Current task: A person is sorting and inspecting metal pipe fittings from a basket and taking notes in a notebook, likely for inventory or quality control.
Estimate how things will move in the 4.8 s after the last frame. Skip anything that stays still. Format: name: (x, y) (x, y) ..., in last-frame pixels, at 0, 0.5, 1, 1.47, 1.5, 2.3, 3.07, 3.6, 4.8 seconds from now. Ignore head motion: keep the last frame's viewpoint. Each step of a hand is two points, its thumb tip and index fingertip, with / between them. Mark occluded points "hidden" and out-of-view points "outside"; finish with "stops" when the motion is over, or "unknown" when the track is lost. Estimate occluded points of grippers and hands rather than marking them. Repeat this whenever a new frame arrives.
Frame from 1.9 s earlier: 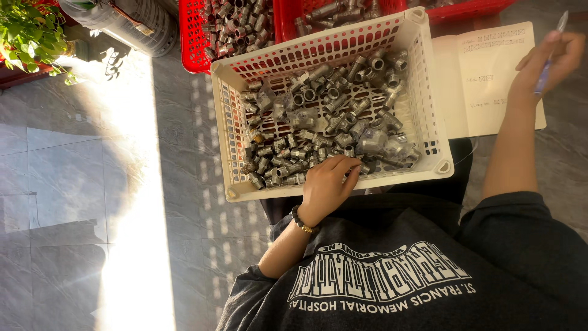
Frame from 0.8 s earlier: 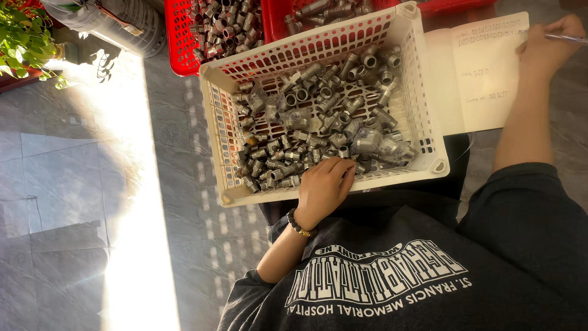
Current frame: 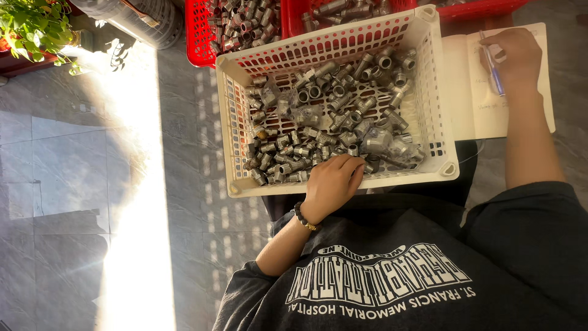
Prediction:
blue and silver pen: (492, 64) (473, 78) stops
brass fitting with white tape: (253, 148) (253, 148) hidden hidden hidden (337, 65) (332, 73) (337, 80) (331, 66)
left hand: (361, 166)/(362, 162) (356, 172)/(358, 161) (254, 134)/(259, 138) (260, 130)/(267, 128) (263, 129)/(270, 122) (333, 78)/(336, 59) (331, 82)/(333, 63) (346, 90)/(347, 72) (333, 74)/(333, 56)
right hand: (493, 49)/(487, 40) (478, 56)/(468, 53) (463, 30)/(458, 32) (338, 86)/(334, 84) (338, 87)/(334, 84) (342, 79)/(341, 59) (339, 87)/(343, 63) (336, 90)/(339, 76) (340, 80)/(341, 60)

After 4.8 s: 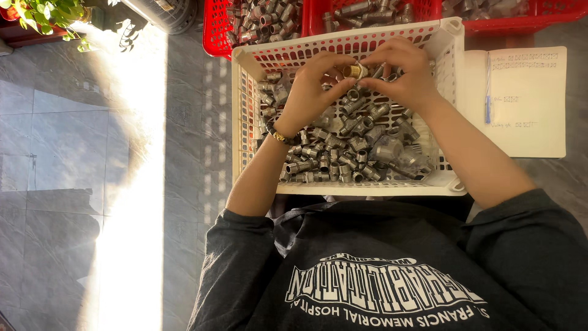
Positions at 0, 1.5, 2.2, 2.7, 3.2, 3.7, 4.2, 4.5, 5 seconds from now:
blue and silver pen: (488, 91) (488, 91) (488, 78) (481, 92) (541, 73) (547, 87) (544, 91) (536, 89) (533, 95)
left hand: (353, 79)/(355, 60) (304, 39)/(304, 29) (364, 180)/(366, 175) stops
right hand: (359, 85)/(361, 65) (361, 73)/(360, 72) (475, 77)/(490, 69) (481, 91)/(491, 100) (559, 68)/(557, 46) (552, 56)/(537, 56) (513, 70)/(519, 82) (506, 67)/(514, 81) (511, 62)/(520, 76)

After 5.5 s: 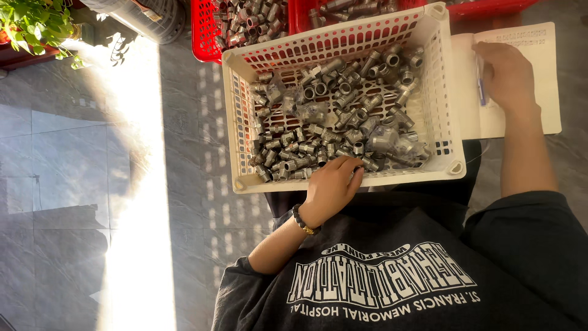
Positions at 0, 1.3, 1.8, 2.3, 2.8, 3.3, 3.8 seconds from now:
steel tee pipe fitting: hidden (349, 68) (359, 71) (358, 76) (355, 78) (346, 85) (353, 74)
left hand: (358, 169)/(359, 164) (343, 84)/(338, 75) (349, 86)/(347, 61) (348, 90)/(346, 63) (346, 91)/(345, 63) (355, 97)/(347, 73) (342, 87)/(340, 64)
right hand: (489, 60)/(473, 48) (360, 64)/(353, 46) (354, 93)/(354, 54) (354, 96)/(358, 63) (351, 97)/(356, 65) (347, 81)/(347, 67) (354, 94)/(359, 61)

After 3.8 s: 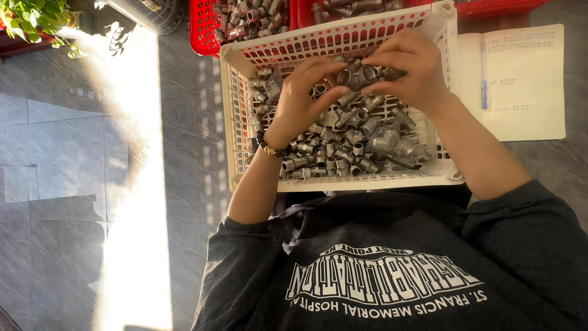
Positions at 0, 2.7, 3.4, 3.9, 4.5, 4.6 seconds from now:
blue and silver pen: (484, 77) (484, 77) (500, 59) (587, 73) (573, 97) (575, 96)
left hand: (347, 89)/(346, 65) (360, 95)/(362, 91) (371, 112)/(368, 107) (372, 116)/(368, 114) stops
right hand: (359, 96)/(365, 62) (528, 3)/outside (507, 70)/(490, 45) outside (542, 68)/(548, 86) (545, 70)/(551, 82)

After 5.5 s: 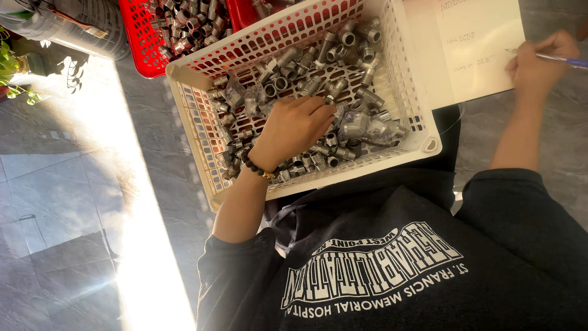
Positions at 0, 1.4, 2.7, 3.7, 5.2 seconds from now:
blue and silver pen: (551, 58) (492, 51) (442, 59) stops
steel tee pipe fitting: hidden hidden hidden (304, 63) (311, 89)
left hand: (332, 115)/(331, 113) (298, 94)/(298, 90) (314, 93)/(299, 106) (295, 81)/(291, 62) (305, 95)/(304, 72)
right hand: (523, 46)/(536, 56) (480, 28)/(488, 24) outside (319, 58)/(320, 53) (317, 109)/(319, 81)

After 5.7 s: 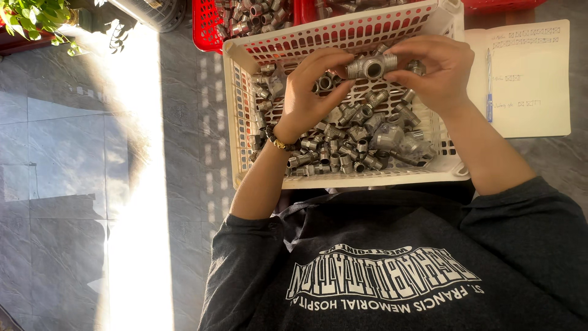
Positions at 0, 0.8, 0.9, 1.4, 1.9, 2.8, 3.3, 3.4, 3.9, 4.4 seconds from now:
blue and silver pen: (489, 86) (489, 86) (489, 86) (489, 86) (489, 86) (489, 86) (489, 86) (489, 86) (485, 67) (488, 54)
left hand: (353, 79)/(352, 59) (357, 84)/(357, 66) (349, 76)/(350, 54) (354, 79)/(353, 59) (350, 74)/(352, 52) (387, 117)/(385, 120) (380, 123)/(376, 130) (376, 123)/(372, 132) (375, 126)/(368, 135) (374, 126)/(368, 136)
right hand: (387, 78)/(392, 52) (378, 74)/(374, 49) (384, 68)/(384, 45) (393, 62)/(384, 52) (382, 62)/(380, 42) unknown

